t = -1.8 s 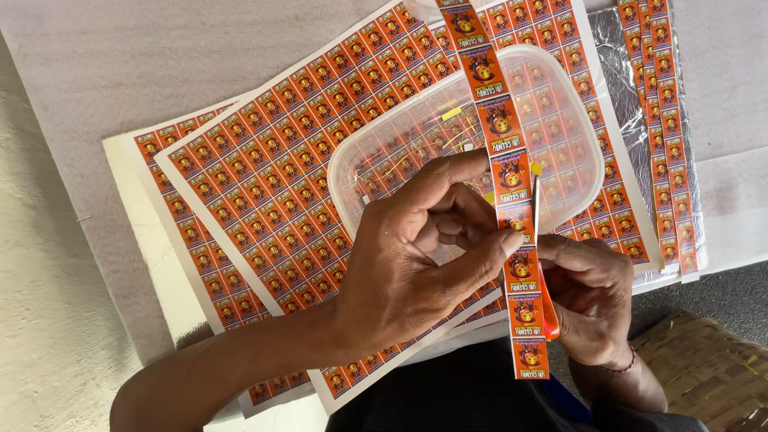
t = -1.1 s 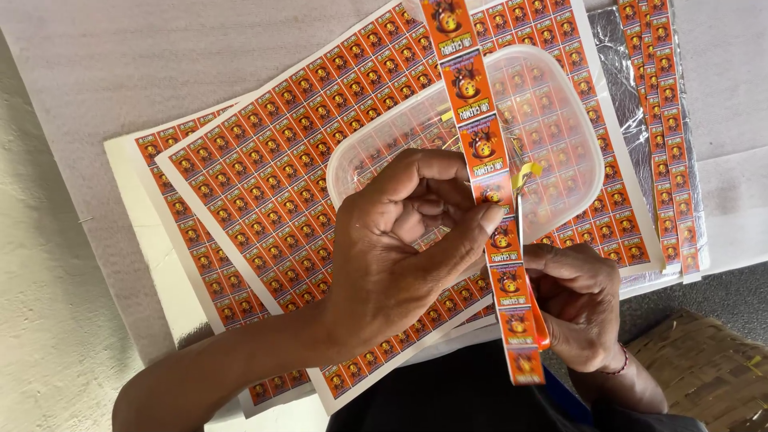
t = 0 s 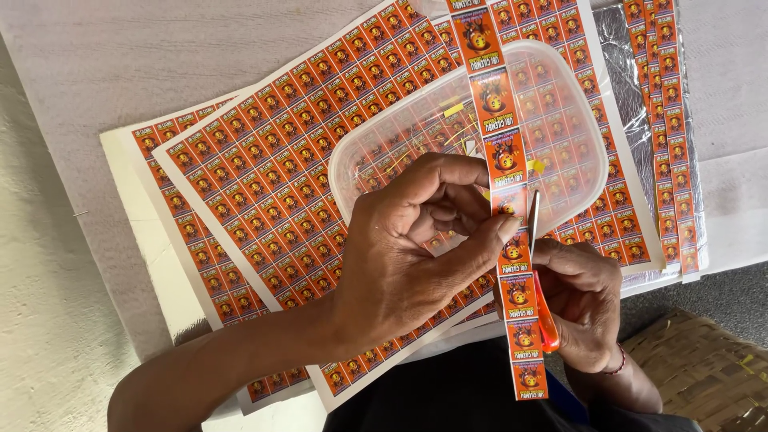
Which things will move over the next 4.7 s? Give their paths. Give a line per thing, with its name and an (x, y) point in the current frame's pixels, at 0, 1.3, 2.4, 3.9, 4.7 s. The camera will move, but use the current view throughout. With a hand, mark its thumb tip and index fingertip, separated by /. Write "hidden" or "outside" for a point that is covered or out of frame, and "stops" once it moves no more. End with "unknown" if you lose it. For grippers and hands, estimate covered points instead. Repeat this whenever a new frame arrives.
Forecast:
long strip of orange labels: (510, 202) (507, 195) (507, 193) (479, 201) (500, 248)
left hand: (513, 231)/(498, 186) (513, 223)/(498, 184) (513, 220)/(496, 190) (476, 183)/(463, 152) (490, 201)/(474, 176)
right hand: (524, 311)/(501, 266) (522, 311)/(501, 259) (511, 298)/(497, 258) (560, 315)/(515, 304) (536, 332)/(521, 265)

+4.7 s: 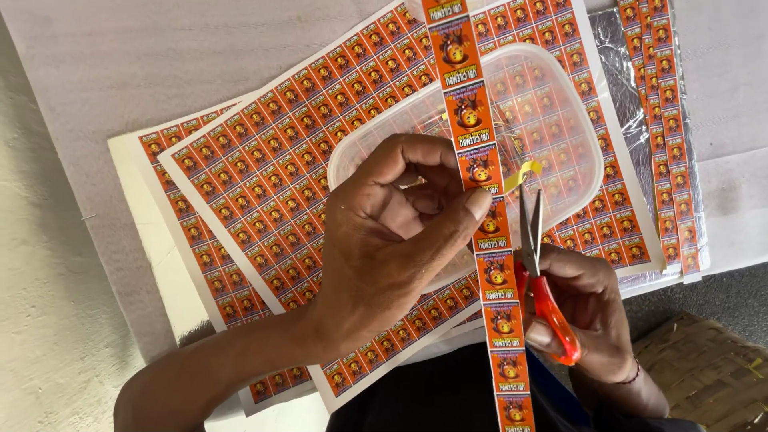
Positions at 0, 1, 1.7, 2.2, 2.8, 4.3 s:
red-handled scissors: (534, 274) (522, 269) (522, 269) (520, 266) (518, 263) (504, 268)
left hand: (482, 200)/(466, 176) (503, 224)/(492, 194) (501, 222)/(488, 195) (499, 222)/(484, 195) (498, 221)/(484, 194) (484, 202)/(476, 185)
right hand: (533, 331)/(518, 265) (498, 310)/(488, 268) (506, 306)/(490, 272) (501, 302)/(488, 266) (498, 302)/(487, 267) (486, 311)/(481, 283)

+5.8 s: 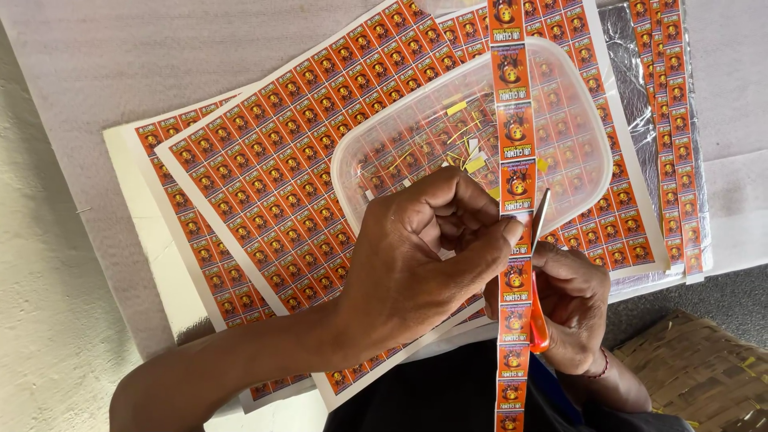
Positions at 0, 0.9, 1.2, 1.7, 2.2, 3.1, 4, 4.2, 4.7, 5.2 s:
long strip of orange labels: (516, 282) (514, 276) (513, 275) (513, 275) (510, 272) (503, 256) (504, 280) (516, 298) stops
red-handled scissors: (534, 270) (531, 265) (530, 264) (528, 265) (527, 262) (518, 264) (522, 272) (533, 269) stops
left hand: (522, 229)/(495, 238) (520, 223)/(492, 237) (520, 221)/(490, 237) (518, 222)/(488, 236) (517, 220)/(490, 234) (503, 200)/(490, 204) (512, 209)/(492, 219) (520, 224)/(499, 233) stops
right hand: (513, 314)/(496, 274) (511, 297)/(497, 270) (507, 294)/(495, 273) (510, 292)/(493, 270) (508, 294)/(491, 271) (500, 299)/(483, 271) (504, 312)/(483, 275) (525, 325)/(493, 283) (517, 318)/(491, 281) (510, 299)/(492, 274)

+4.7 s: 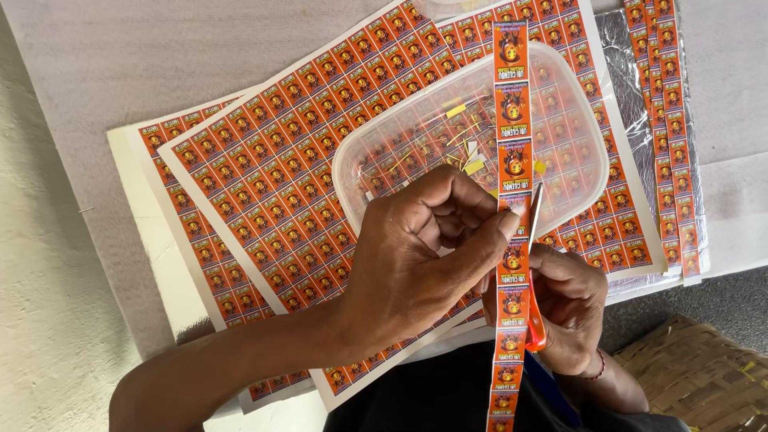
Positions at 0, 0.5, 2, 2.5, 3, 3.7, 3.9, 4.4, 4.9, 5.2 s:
long strip of orange labels: (512, 300) (510, 295) (509, 287) (498, 277) (519, 291) (490, 286) (494, 291) (499, 305) stops
left hand: (517, 219)/(493, 234) (516, 218)/(492, 232) (516, 215)/(493, 229) (473, 204)/(468, 188) (516, 178)/(493, 177) (488, 196)/(470, 208) (505, 215)/(480, 230) (501, 205)/(472, 225) (504, 222)/(475, 228) (507, 219)/(477, 229)
right hand: (515, 316)/(489, 281) (508, 298)/(490, 274) (503, 294)/(490, 269) (505, 300)/(488, 266) (522, 323)/(500, 278) (511, 320)/(493, 274) (505, 301)/(494, 268) (512, 320)/(495, 278) (525, 317)/(498, 264) (517, 315)/(498, 259)

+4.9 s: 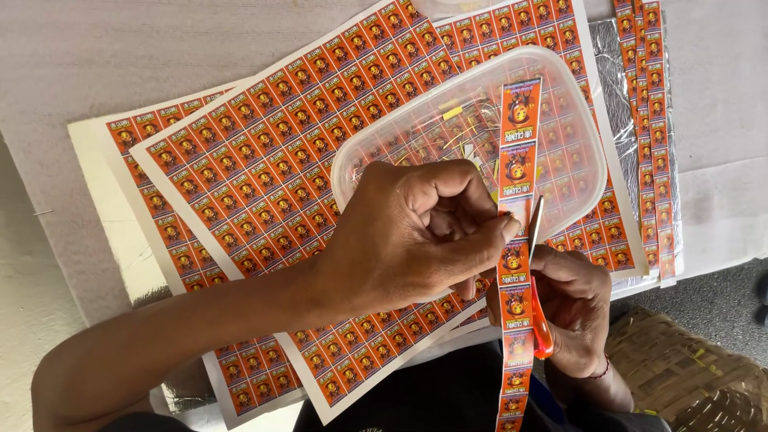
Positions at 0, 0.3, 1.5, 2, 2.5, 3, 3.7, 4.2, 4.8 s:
long strip of orange labels: (516, 326) (516, 326) (518, 320) (518, 317) (516, 316) (520, 316) (517, 336) (515, 356) (515, 354)
left hand: (516, 237)/(486, 243) (518, 234)/(488, 244) (517, 231)/(490, 242) (520, 228)/(489, 241) (519, 229)/(487, 240) (527, 231)/(500, 230) (525, 228)/(505, 245) (524, 247)/(503, 255) (524, 246)/(501, 256)
right hand: (531, 331)/(496, 273) (521, 327)/(496, 267) (510, 305)/(492, 273) (512, 304)/(492, 270) (509, 301)/(490, 272) (510, 304)/(492, 272) (507, 315)/(487, 277) (518, 322)/(491, 286) (512, 319)/(490, 279)

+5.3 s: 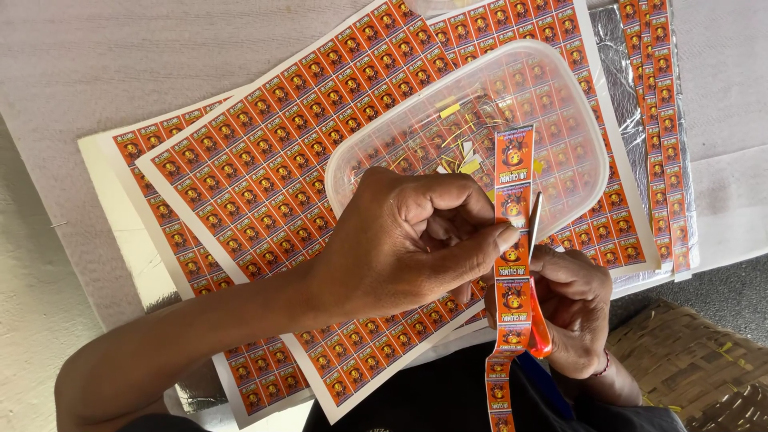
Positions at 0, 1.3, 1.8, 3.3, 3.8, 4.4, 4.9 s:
long strip of orange labels: (508, 352) (502, 345) (500, 342) (480, 371) (478, 366) stops
left hand: (518, 244)/(491, 254) (515, 240)/(488, 255) (515, 242)/(493, 252) (524, 254)/(475, 280) (522, 249)/(481, 275) stops
right hand: (514, 320)/(492, 276) (509, 306)/(487, 271) (508, 302)/(489, 274) (513, 326)/(490, 288) (511, 316)/(495, 283) (512, 314)/(495, 284) (507, 308)/(493, 284)

